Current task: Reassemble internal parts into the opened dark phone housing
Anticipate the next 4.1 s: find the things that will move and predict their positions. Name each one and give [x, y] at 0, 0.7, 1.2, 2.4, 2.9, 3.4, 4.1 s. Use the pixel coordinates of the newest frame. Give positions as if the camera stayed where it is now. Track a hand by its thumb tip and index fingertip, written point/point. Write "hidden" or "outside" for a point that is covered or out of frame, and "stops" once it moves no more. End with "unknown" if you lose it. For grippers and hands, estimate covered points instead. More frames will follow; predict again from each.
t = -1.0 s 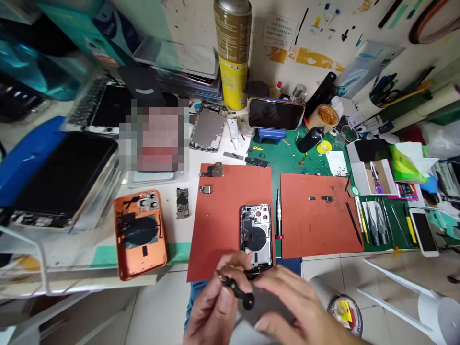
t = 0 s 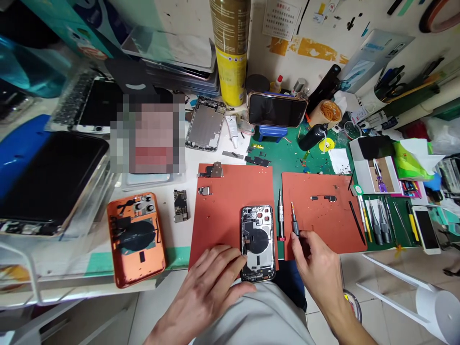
opened dark phone housing: [257, 242] [259, 243] [253, 260] [248, 253] [256, 257] [252, 263] [256, 263]
black squeeze bottle: [313, 137] [313, 137] [313, 137] [316, 257] [303, 273] [297, 281] [333, 267]
left hand: [250, 281]/[247, 260] [237, 283]/[237, 258] unknown
right hand: [295, 237]/[297, 241] [275, 270]/[273, 262] [274, 282]/[262, 288] [313, 269]/[314, 241] [301, 279]/[296, 260] [296, 281]/[287, 260] [323, 279]/[334, 240]

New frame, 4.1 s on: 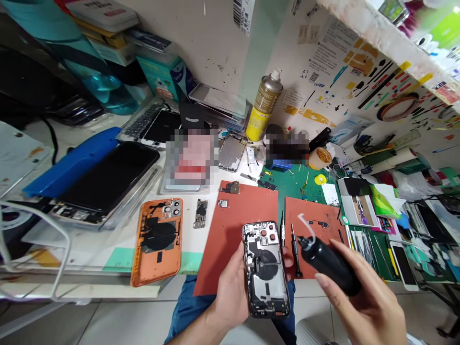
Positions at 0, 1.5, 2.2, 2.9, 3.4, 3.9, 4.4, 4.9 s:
opened dark phone housing: [265, 269] [266, 270] [256, 284] [249, 298] [237, 293] [237, 274] [242, 267] [244, 262]
black squeeze bottle: [330, 265] [309, 172] stops
left hand: [248, 242]/[274, 244] [251, 245]/[275, 243] [235, 259]/[236, 237] [222, 307]/[228, 272] outside/[200, 308] [214, 308]/[212, 290] [219, 298]/[209, 282] [217, 286]/[208, 277]
right hand: [323, 277]/[330, 245] [319, 230]/[316, 239] [297, 275]/[293, 277] unknown

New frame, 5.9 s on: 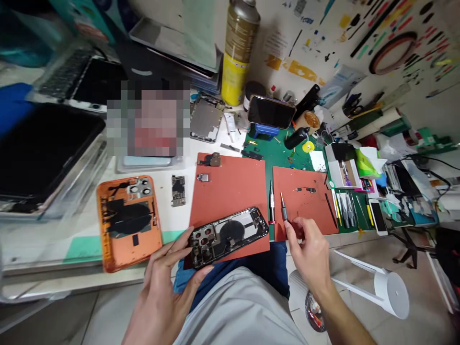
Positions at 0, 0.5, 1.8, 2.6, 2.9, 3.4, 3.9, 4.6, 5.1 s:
opened dark phone housing: [229, 237] [228, 238] hidden [275, 229] stops
dark gray precision screwdriver: [285, 213] [280, 199] hidden hidden hidden hidden hidden hidden hidden
knurled silver screwdriver with red cap: hidden hidden [361, 210] [330, 263] [297, 258] [268, 258] [265, 252] [263, 248] [256, 242]
left hand: [206, 269]/[191, 253] [209, 264]/[198, 244] unknown
right hand: [288, 226]/[290, 228] [270, 208]/[271, 216] [358, 212]/[360, 215] [339, 263]/[337, 264] [286, 256]/[306, 252] [265, 258]/[271, 261] [261, 250]/[267, 251] [259, 248]/[263, 248] [255, 253]/[253, 251]

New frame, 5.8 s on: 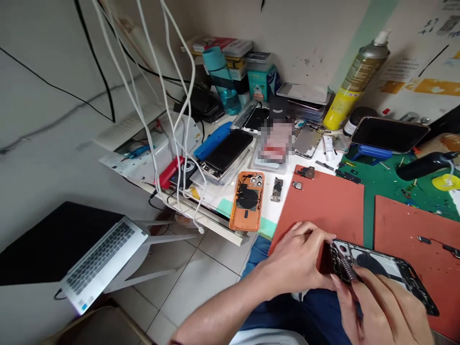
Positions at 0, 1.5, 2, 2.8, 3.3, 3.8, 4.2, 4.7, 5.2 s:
opened dark phone housing: [381, 275] [372, 268] [372, 268] [389, 273] [403, 279] [403, 279] [403, 279] [403, 279] [366, 267]
knurled silver screwdriver with red cap: [349, 269] [352, 267] [352, 268] outside outside outside outside outside [389, 298]
left hand: [347, 297]/[336, 242] [328, 273]/[334, 242] [331, 278]/[335, 243] [388, 276]/[394, 261] outside/[452, 290] [442, 221]/[432, 230] [428, 217]/[423, 225] [439, 223]/[417, 216] [334, 281]/[338, 237]
right hand: [343, 286]/[346, 285] [349, 280]/[351, 280] [352, 281]/[351, 281] outside outside outside outside outside [378, 295]/[399, 305]

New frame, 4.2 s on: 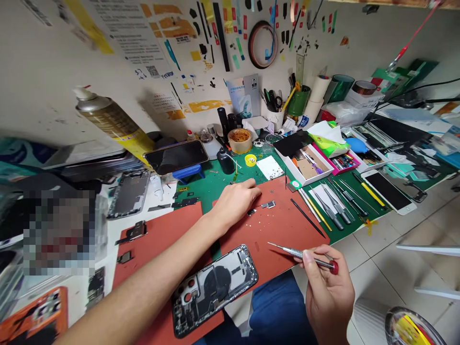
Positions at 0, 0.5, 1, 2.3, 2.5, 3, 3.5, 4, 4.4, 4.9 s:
knurled silver screwdriver with red cap: [304, 257] [302, 275] [204, 331] [184, 327] [177, 332] [170, 337] [171, 334] [172, 336] [172, 334] [179, 327]
left hand: [249, 197]/[255, 202] [224, 216]/[227, 212] [193, 342]/[177, 292] [188, 335]/[172, 294] [184, 333]/[172, 295] stops
right hand: [307, 253]/[317, 250] [300, 271]/[313, 271] [210, 327]/[195, 344] [188, 329]/outside [174, 340]/outside [163, 342]/outside outside outside outside outside

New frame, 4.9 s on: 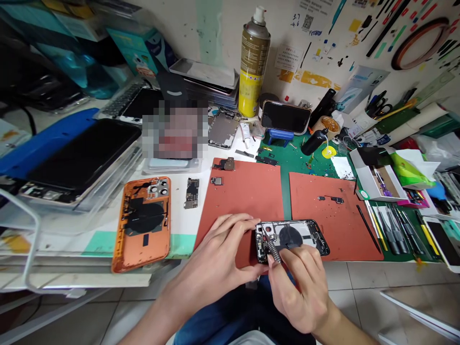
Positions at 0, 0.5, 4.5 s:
knurled silver screwdriver with red cap: [274, 252] [275, 252] [300, 276]
left hand: [254, 260]/[259, 226] [256, 262]/[258, 224] [265, 276]/[262, 225]
right hand: [272, 268]/[270, 267] [278, 267]/[273, 267] [290, 275]/[294, 277]

